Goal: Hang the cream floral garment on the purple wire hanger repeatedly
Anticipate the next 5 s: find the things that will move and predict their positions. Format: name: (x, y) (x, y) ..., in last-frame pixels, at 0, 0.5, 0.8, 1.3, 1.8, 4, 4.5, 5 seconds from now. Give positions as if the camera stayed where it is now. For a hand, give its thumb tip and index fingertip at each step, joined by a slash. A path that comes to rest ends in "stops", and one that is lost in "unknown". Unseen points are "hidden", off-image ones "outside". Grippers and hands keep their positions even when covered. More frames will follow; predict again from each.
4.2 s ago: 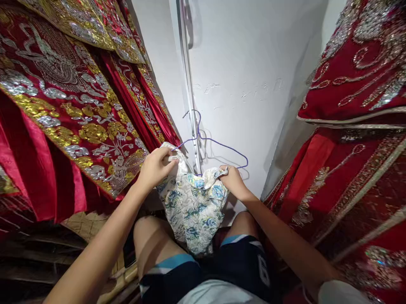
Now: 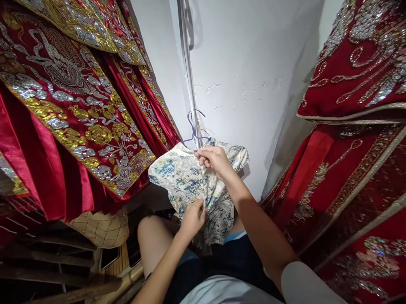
cream floral garment: (200, 187) (199, 194) (196, 186) (210, 190) (213, 223) (206, 196) (210, 193) (205, 183)
purple wire hanger: (195, 139) (195, 139) (195, 139) (195, 139) (195, 139) (196, 140) (195, 137) (174, 139)
left hand: (204, 208)/(205, 210) (194, 152)/(195, 154) unknown
right hand: (198, 150)/(197, 155) (199, 162)/(200, 167) (202, 185)/(202, 192) (221, 194)/(223, 202) (218, 192)/(206, 199) (240, 154)/(242, 153) unknown

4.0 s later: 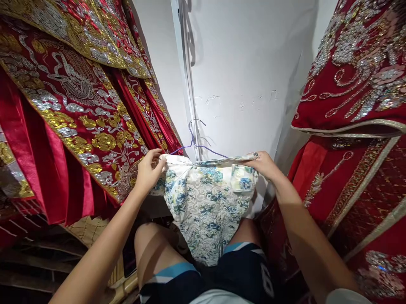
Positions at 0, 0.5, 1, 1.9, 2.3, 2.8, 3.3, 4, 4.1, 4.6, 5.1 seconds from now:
cream floral garment: (204, 203) (209, 200) (203, 190) (203, 203) (200, 205) (200, 201) (199, 208) (195, 200) (195, 200) (196, 193) (201, 192)
purple wire hanger: (195, 148) (195, 145) (174, 146) (211, 141) (186, 155) (188, 144) (193, 150) (197, 151) stops
left hand: (164, 159)/(165, 155) (167, 159)/(169, 164) (166, 151)/(166, 160) (161, 178)/(172, 174) (179, 205)/(175, 197) (182, 204)/(178, 196) (190, 214)/(184, 203) (201, 219)/(197, 209) (200, 219)/(195, 209) (206, 217)/(201, 209) (212, 218)/(210, 225)

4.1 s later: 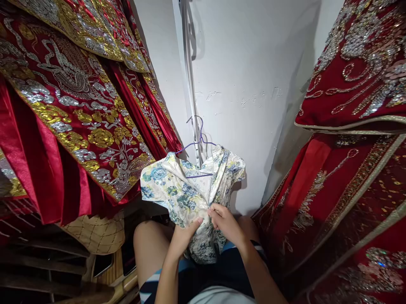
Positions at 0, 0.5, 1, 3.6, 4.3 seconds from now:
cream floral garment: (195, 198) (196, 192) (201, 190) (207, 230) (205, 209)
left hand: (201, 217)/(195, 207) (207, 216)/(202, 208) (213, 216)/(211, 223) (203, 194)/(205, 198) (184, 215)/(175, 225)
right hand: (208, 210)/(213, 219) (208, 214)/(210, 221) (212, 186)/(213, 193) (211, 200)/(208, 210) (212, 163)/(210, 167)

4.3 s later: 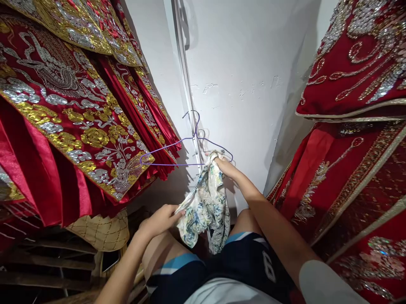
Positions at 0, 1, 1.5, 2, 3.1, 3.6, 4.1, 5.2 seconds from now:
cream floral garment: (206, 205) (206, 203) (214, 192) (208, 197) (138, 219) (185, 201) (191, 200) (196, 195)
purple wire hanger: (192, 145) (202, 143) (200, 137) (199, 138) hidden hidden (187, 145) (187, 145)
left hand: (185, 211)/(177, 221) (169, 159)/(176, 154) (167, 149)/(164, 156) (164, 161)/(166, 163) unknown
right hand: (211, 159)/(209, 163) (233, 165)/(241, 148) (252, 151)/(245, 156) (249, 156)/(240, 156) (222, 225)/(208, 206) (230, 201)/(219, 203) (214, 199)/(217, 209) (209, 211)/(211, 218)

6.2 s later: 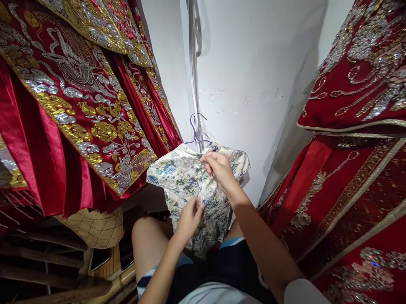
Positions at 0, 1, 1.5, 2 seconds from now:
cream floral garment: (198, 190) (208, 192) (213, 219) (217, 220)
left hand: (204, 203)/(203, 206) (166, 192)/(164, 197) (199, 191)/(201, 195) (208, 200)/(206, 212)
right hand: (203, 157)/(202, 160) (209, 201)/(209, 204) (213, 194)/(209, 204) (214, 199)/(214, 191)

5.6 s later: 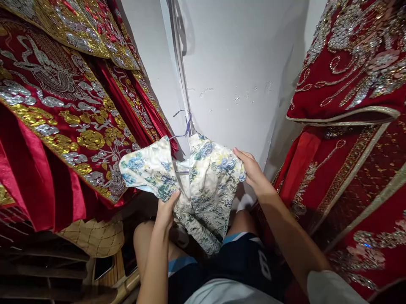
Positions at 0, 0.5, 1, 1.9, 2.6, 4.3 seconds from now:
cream floral garment: (198, 187) (197, 196) (192, 193) (198, 190) (192, 182) (211, 229)
purple wire hanger: (186, 137) (193, 142) stops
left hand: (180, 190)/(172, 183) (193, 201)/(184, 193) (195, 214)/(186, 208) (210, 216)/(210, 219) (185, 148)/(185, 152) (205, 199)/(210, 203)
right hand: (232, 150)/(229, 158) (235, 183)/(232, 187) (208, 210)/(207, 218) (203, 150)/(201, 155) (197, 164)/(200, 172) (212, 191)/(213, 204)

